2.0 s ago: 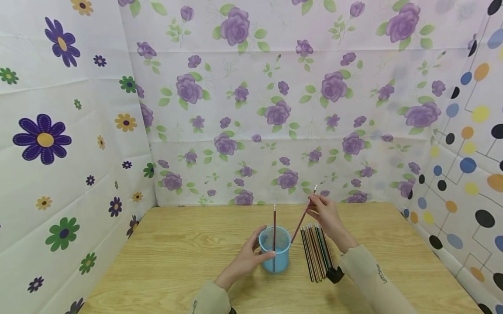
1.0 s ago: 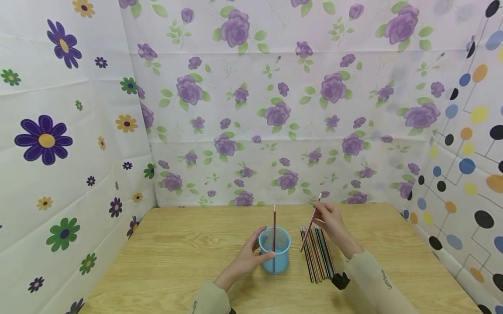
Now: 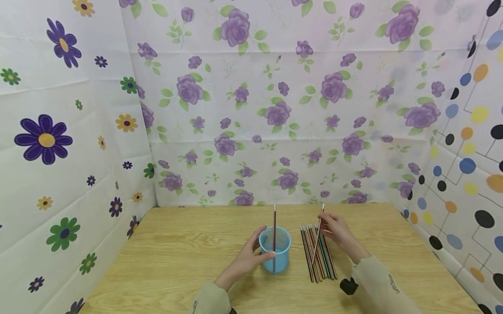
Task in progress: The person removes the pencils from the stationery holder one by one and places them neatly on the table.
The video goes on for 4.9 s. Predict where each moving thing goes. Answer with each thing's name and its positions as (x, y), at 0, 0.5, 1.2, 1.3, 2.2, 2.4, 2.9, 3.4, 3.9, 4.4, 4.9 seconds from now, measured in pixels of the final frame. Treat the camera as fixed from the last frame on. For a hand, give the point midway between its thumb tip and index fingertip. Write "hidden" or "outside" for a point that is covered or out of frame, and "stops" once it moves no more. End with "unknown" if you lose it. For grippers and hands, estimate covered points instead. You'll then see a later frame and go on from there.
red and black striped pencil: (318, 234) (322, 237) (326, 241) (327, 242) (331, 248) (334, 248) stops
right hand: (314, 214) (316, 215) (317, 218) (318, 218) (321, 227) (322, 229) (325, 231) (323, 231) (323, 228) (316, 221) (304, 219)

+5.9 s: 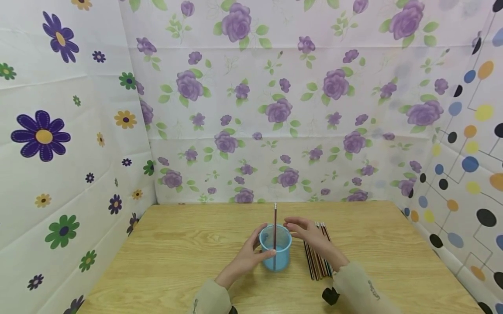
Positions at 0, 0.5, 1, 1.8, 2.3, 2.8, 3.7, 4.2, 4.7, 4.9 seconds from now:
red and black striped pencil: (275, 235) (275, 235) (275, 236) (277, 234) (279, 231) (281, 227) (289, 221) (293, 218) (298, 216) (301, 216)
right hand: (283, 220) (277, 219) (271, 220) (272, 219) (275, 215) (279, 211) (288, 207) (293, 205) (299, 203) (301, 202)

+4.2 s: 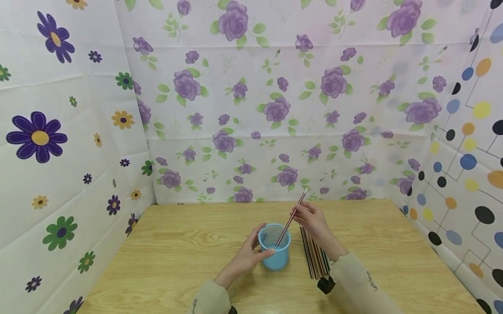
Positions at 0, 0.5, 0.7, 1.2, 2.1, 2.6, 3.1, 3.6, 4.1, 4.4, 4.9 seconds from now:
red and black striped pencil: (292, 217) (296, 215) (299, 215) (304, 216) (309, 218) (313, 223) (317, 226) (319, 228) (321, 233) (322, 235) (326, 238)
right hand: (292, 204) (298, 202) (300, 201) (304, 201) (307, 203) (309, 207) (312, 209) (313, 211) (312, 217) (313, 217) (318, 219)

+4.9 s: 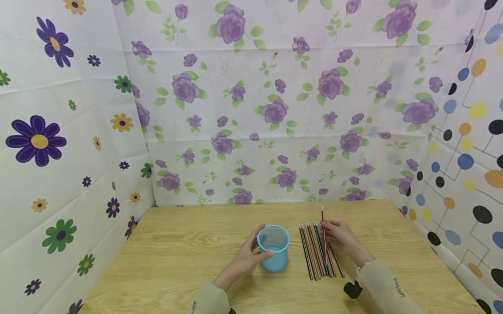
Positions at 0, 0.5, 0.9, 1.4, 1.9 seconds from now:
red and black striped pencil: (325, 239) (329, 242) (334, 245) (337, 248) (334, 249)
right hand: (317, 220) (320, 225) (324, 229) (327, 232) (327, 235)

